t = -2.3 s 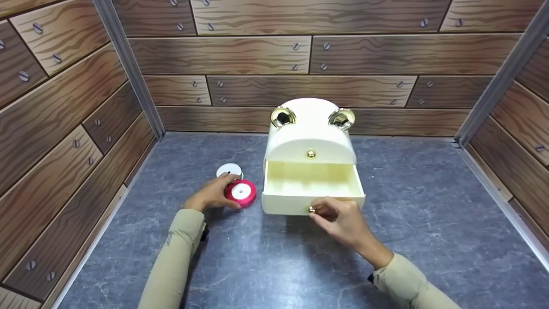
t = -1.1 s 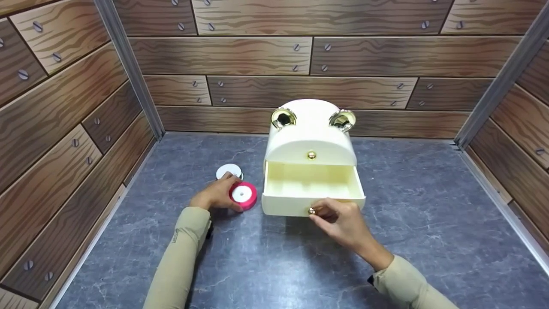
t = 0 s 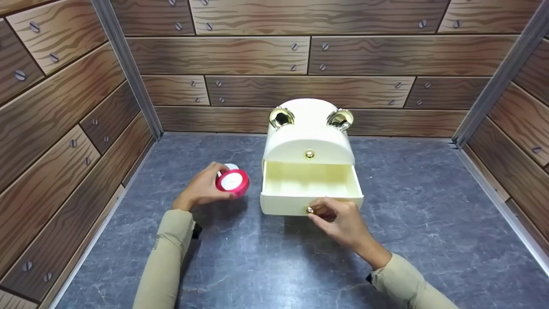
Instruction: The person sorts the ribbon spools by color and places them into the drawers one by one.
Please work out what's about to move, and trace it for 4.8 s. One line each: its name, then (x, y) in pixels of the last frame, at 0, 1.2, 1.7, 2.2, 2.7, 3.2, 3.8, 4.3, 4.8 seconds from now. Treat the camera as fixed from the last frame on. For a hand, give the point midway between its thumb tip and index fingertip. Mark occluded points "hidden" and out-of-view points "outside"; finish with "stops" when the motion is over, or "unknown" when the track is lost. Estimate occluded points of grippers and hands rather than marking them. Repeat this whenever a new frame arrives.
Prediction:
red ribbon spool: (232, 183) (261, 172) (276, 172) (278, 175) (290, 184) stops
left hand: (243, 187) (270, 177) (286, 177) (287, 180) (286, 179) (285, 176) (279, 138) (284, 136) (285, 136)

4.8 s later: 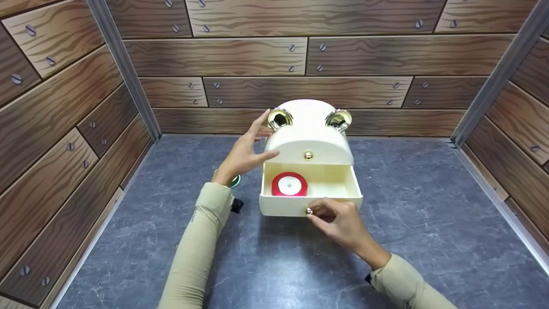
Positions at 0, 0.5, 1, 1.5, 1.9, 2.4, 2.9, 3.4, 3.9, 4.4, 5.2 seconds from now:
red ribbon spool: (289, 185) (289, 182) (289, 177) (289, 173) (289, 170) (289, 167) hidden hidden hidden hidden hidden
cream rectangular drawer with gold knob: (310, 195) (309, 192) (309, 189) (308, 186) (308, 183) (307, 180) (307, 177) stops
right hand: (314, 216) (315, 212) (314, 205) (313, 199) (313, 195) (311, 190) (311, 186) stops

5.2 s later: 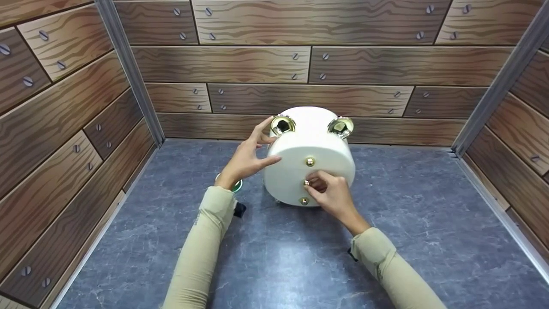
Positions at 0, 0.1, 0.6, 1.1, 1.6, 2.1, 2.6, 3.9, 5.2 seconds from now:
cream curved drawer with gold knob: (305, 198) (305, 198) (305, 198) (305, 198) (305, 198) (305, 199) (305, 199) (305, 201) (305, 210)
right hand: (313, 188) (313, 188) (314, 191) (316, 208) (311, 206) (310, 206) (309, 206) (310, 210) (309, 225)

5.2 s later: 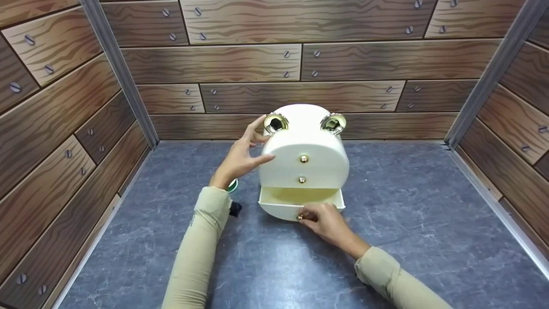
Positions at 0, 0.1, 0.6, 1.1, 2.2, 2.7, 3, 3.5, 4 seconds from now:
left hand: (279, 141) (279, 141) (279, 141) (279, 141) (268, 149) (232, 173) (226, 180) (232, 183) (234, 184)
right hand: (306, 222) (306, 223) (307, 229) (307, 232) stops

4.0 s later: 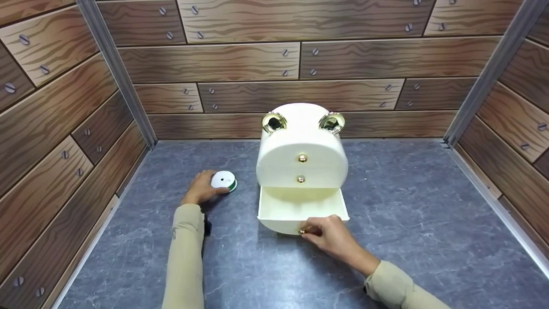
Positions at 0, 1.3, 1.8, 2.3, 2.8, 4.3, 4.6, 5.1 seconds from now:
green ribbon spool with white ends: (224, 182) (241, 192) (251, 198) (260, 201) (263, 201) (304, 211) stops
left hand: (233, 184) (250, 195) (260, 201) (269, 203) (272, 203) (272, 144) (279, 143) (280, 141)

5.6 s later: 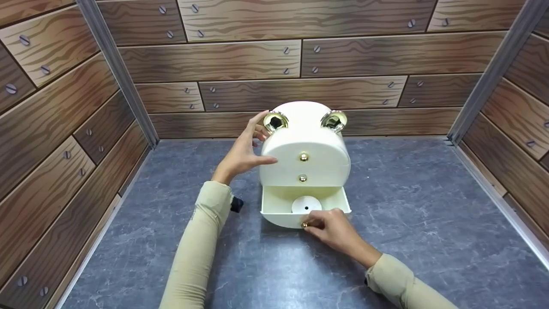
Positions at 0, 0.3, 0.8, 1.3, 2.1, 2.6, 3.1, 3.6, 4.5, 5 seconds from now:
green ribbon spool with white ends: (306, 207) (306, 204) (306, 201) (305, 197) (304, 192) (303, 190) hidden hidden hidden hidden
cream curved drawer with gold knob: (305, 209) (305, 208) (305, 206) (304, 204) (303, 201) (303, 199) (303, 197) stops
right hand: (311, 229) (310, 226) (309, 222) (309, 218) (308, 211) (307, 208) (307, 205) stops

